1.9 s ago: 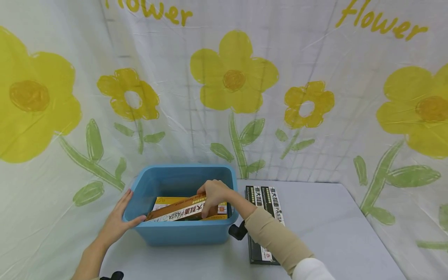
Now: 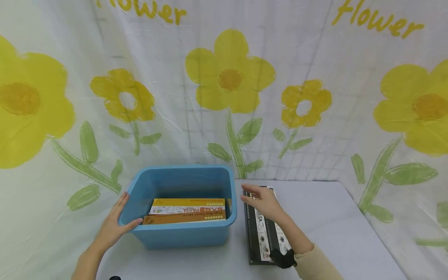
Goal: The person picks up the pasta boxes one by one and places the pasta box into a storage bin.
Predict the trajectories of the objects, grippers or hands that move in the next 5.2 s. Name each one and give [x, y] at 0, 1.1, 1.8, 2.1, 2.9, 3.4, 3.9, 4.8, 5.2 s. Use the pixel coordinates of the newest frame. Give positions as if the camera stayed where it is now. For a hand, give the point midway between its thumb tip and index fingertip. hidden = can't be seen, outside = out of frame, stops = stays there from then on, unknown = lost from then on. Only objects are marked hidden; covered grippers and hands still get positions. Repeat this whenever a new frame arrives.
black and white pasta box: [275, 229] [275, 218] [276, 217] [277, 217] [290, 212] [298, 204] [296, 201] [287, 195] [281, 192]
right hand: [239, 192] [282, 243] [281, 243] [282, 242] [297, 233] [307, 225] [308, 222] [302, 218] [297, 216]

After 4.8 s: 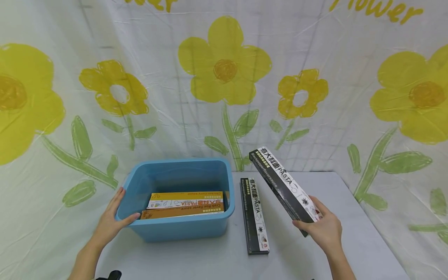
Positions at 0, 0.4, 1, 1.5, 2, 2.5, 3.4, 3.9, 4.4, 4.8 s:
black and white pasta box: [284, 188] [278, 185] [266, 183] [250, 184] [228, 180] [212, 180] [199, 182] [192, 185] [188, 189] [182, 192]
right hand: [299, 210] [294, 207] [284, 204] [273, 201] [254, 193] [239, 187] [222, 183] [209, 182] [197, 184] [190, 187]

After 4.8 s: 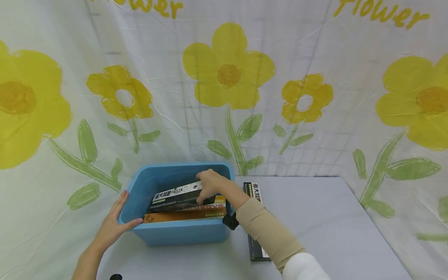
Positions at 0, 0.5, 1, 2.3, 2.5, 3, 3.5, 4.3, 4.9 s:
black and white pasta box: [258, 247] [258, 247] [258, 247] [258, 247] [257, 217] [256, 217] [256, 217] [260, 216] [270, 202]
right hand: [193, 191] [202, 192] [202, 187] [266, 225] [263, 235] [257, 238] [257, 239] [265, 235] [277, 223]

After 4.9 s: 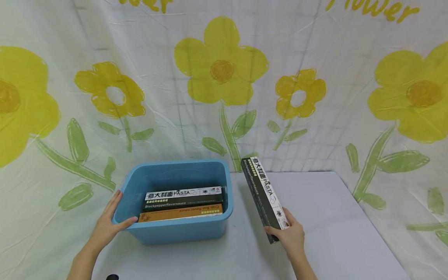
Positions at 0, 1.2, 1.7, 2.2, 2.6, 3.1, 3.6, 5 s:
black and white pasta box: [265, 198] [243, 187] [224, 192] [203, 194] [188, 201] [181, 207] [177, 208] [178, 210]
right hand: [272, 218] [266, 197] [248, 193] [225, 192] [208, 195] [197, 199] [192, 202] [210, 179]

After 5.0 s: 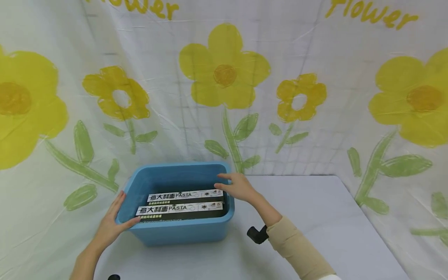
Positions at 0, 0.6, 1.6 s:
left hand: [128, 205] [128, 194] [158, 186]
right hand: [212, 181] [233, 176] unknown

